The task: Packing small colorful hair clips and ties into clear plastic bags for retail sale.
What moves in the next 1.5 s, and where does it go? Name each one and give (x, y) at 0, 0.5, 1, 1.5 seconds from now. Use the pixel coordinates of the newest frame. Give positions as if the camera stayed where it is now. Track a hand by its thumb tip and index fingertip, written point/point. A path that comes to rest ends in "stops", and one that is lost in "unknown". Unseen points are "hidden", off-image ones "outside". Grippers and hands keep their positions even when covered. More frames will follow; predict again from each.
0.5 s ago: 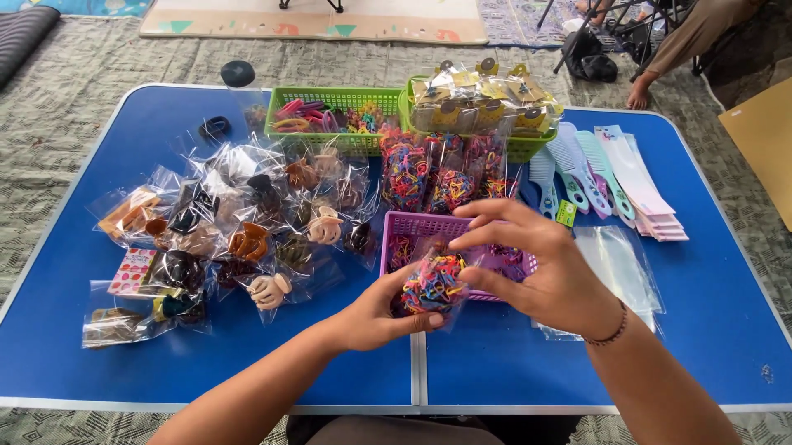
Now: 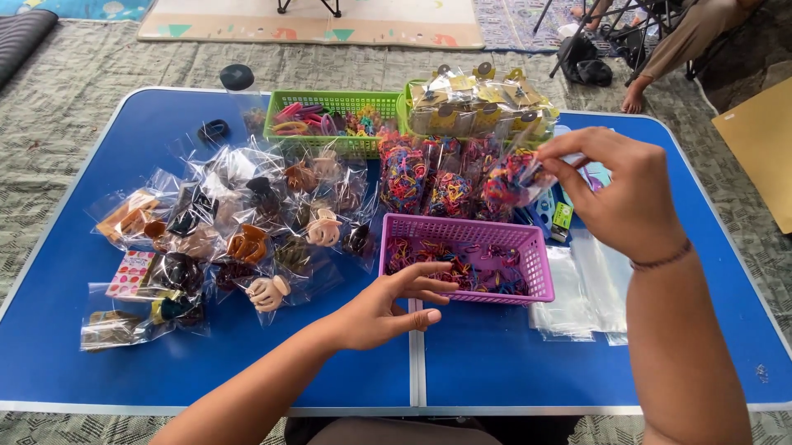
clear bag of colorful hair ties: (514, 180) (489, 204) stops
left hand: (443, 315)/(455, 265) (436, 306)/(449, 255) (425, 299)/(447, 269) (424, 289)/(432, 287)
right hand: (546, 158)/(542, 156) (496, 196)/(485, 177) (478, 299)/(461, 282) (566, 263)/(563, 245)

